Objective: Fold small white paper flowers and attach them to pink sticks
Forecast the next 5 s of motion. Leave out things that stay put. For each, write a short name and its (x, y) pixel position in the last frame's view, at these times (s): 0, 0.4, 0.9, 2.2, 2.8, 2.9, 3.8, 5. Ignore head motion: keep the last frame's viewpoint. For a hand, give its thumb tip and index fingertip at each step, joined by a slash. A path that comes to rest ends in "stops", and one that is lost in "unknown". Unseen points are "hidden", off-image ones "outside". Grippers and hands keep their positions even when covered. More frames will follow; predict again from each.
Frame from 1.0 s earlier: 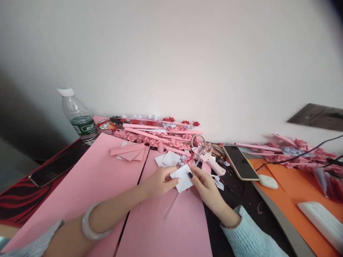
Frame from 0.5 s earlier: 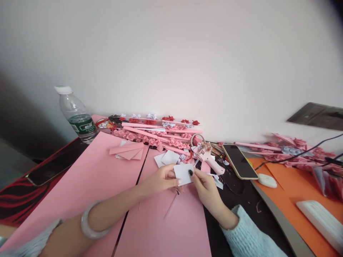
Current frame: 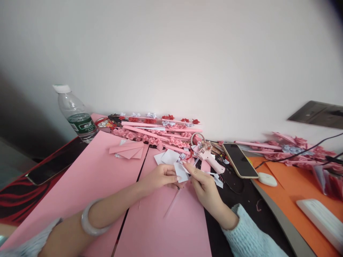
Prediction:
small white paper square: (182, 172) (182, 173) (181, 173) (179, 172) (179, 173) (179, 173) (184, 181) (185, 179)
left hand: (182, 178)/(185, 177) (183, 180)/(186, 177) (182, 178)/(185, 178) (179, 176)/(184, 175) (180, 176)/(185, 174) (180, 176)/(185, 174) (177, 179)/(187, 166) (182, 184)/(181, 180)
right hand: (192, 175)/(183, 163) (193, 175)/(183, 163) (192, 177)/(179, 167) (191, 185)/(175, 170) (190, 185)/(175, 170) (190, 185)/(175, 170) (186, 175)/(187, 180) (186, 174)/(188, 182)

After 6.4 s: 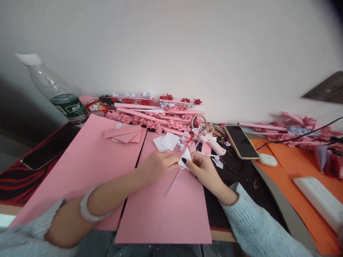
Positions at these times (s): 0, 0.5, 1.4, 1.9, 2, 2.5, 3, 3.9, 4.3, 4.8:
small white paper square: (185, 158) (186, 159) (184, 160) (183, 157) (184, 163) (183, 177) (183, 173) (181, 156) (183, 155) (180, 154)
left hand: (182, 166)/(176, 164) (182, 167)/(176, 168) (182, 163)/(175, 168) (180, 161)/(173, 165) (181, 166)/(173, 168) (181, 179)/(172, 178) (182, 172)/(173, 173) (178, 154)/(180, 152) (181, 158)/(181, 155) (181, 154)/(183, 155)
right hand: (184, 160)/(190, 167) (185, 160)/(192, 168) (186, 157)/(193, 169) (186, 159)/(191, 168) (184, 163)/(188, 166) (183, 168)/(188, 171) (189, 155)/(195, 169) (186, 159)/(185, 156) (189, 157)/(184, 155) (193, 161)/(181, 149)

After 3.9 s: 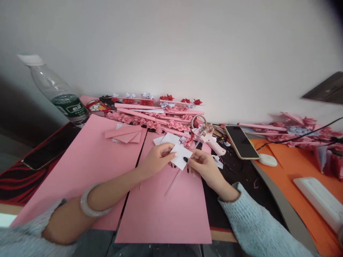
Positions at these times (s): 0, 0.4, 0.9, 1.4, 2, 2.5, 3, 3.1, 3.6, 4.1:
small white paper square: (181, 156) (183, 155) (180, 154) (179, 154) (181, 163) (180, 165) (179, 167) (180, 167) (178, 160) (181, 159)
left hand: (178, 154)/(180, 153) (181, 158)/(181, 155) (181, 155)/(183, 155) (181, 158)/(184, 155) (182, 165)/(182, 163) (182, 160)/(181, 162) (181, 161)/(176, 164) (181, 159)/(175, 163) (176, 149)/(173, 157) (182, 158)/(182, 152)
right hand: (186, 159)/(185, 156) (189, 157)/(184, 155) (193, 161)/(181, 149) (191, 164)/(179, 151) (186, 163)/(195, 172) (184, 163)/(193, 173) (183, 165)/(192, 175) (185, 163)/(194, 173) (182, 167)/(181, 154) (190, 158)/(186, 161)

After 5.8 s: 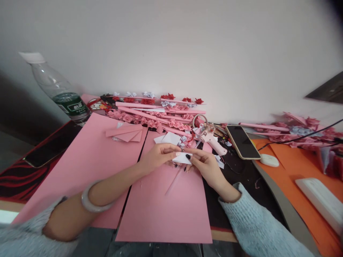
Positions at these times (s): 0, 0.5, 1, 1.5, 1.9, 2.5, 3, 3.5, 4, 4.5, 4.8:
small white paper square: (182, 158) (182, 159) (182, 158) (182, 158) (182, 158) (182, 158) (182, 158) (182, 160) (182, 165) (182, 171) (183, 171)
left hand: (180, 155)/(182, 151) (178, 157)/(182, 153) (178, 157)/(181, 153) (178, 157)/(182, 154) (178, 157)/(182, 153) (178, 157)/(182, 154) (177, 158)/(181, 154) (180, 160)/(182, 160) (179, 165)/(180, 167) (179, 172)/(178, 173) (181, 171)/(177, 171)
right hand: (188, 157)/(182, 150) (187, 158)/(182, 153) (188, 158)/(183, 153) (188, 159)/(184, 153) (188, 158)/(184, 153) (188, 159)/(184, 153) (187, 158)/(186, 154) (186, 159)/(186, 157) (185, 163)/(184, 165) (184, 166)/(191, 173) (184, 163)/(199, 170)

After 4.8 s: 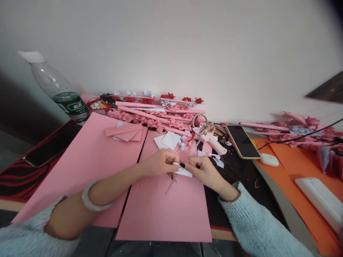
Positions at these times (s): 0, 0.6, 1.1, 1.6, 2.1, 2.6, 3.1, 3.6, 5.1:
small white paper square: (183, 170) (180, 167) (180, 167) (180, 166) (182, 164) (185, 155) (183, 155) (180, 150) (183, 155)
left hand: (181, 170)/(177, 171) (182, 164)/(181, 164) (182, 163)/(174, 165) (182, 160)/(164, 160) (184, 173)/(185, 159) (183, 163)/(185, 157) (180, 155)/(181, 159) (177, 151)/(179, 145) (179, 155)/(183, 148)
right hand: (184, 163)/(199, 170) (187, 161)/(194, 169) (187, 161)/(193, 169) (188, 159)/(194, 168) (189, 157)/(194, 167) (186, 159)/(188, 159) (189, 156)/(188, 154) (196, 151)/(192, 149) (189, 156)/(186, 151)

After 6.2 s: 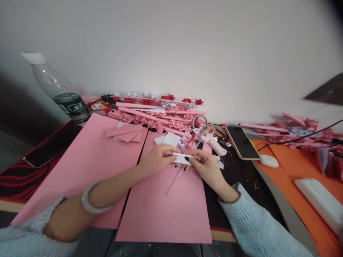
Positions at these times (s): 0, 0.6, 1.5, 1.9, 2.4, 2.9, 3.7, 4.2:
small white paper square: (182, 158) (182, 158) (182, 161) (182, 168) (182, 173) (181, 166) (181, 165) (183, 163)
left hand: (179, 158)/(182, 154) (179, 155)/(182, 154) (181, 162)/(181, 162) (179, 170)/(179, 173) (182, 175)/(177, 175) (183, 168)/(181, 166) (182, 161)/(171, 164) (182, 169)/(184, 156)
right hand: (188, 158)/(186, 155) (188, 158)/(186, 154) (186, 160)/(184, 158) (184, 166)/(183, 170) (183, 168)/(199, 176) (186, 163)/(187, 170) (187, 161)/(189, 169) (188, 158)/(192, 167)

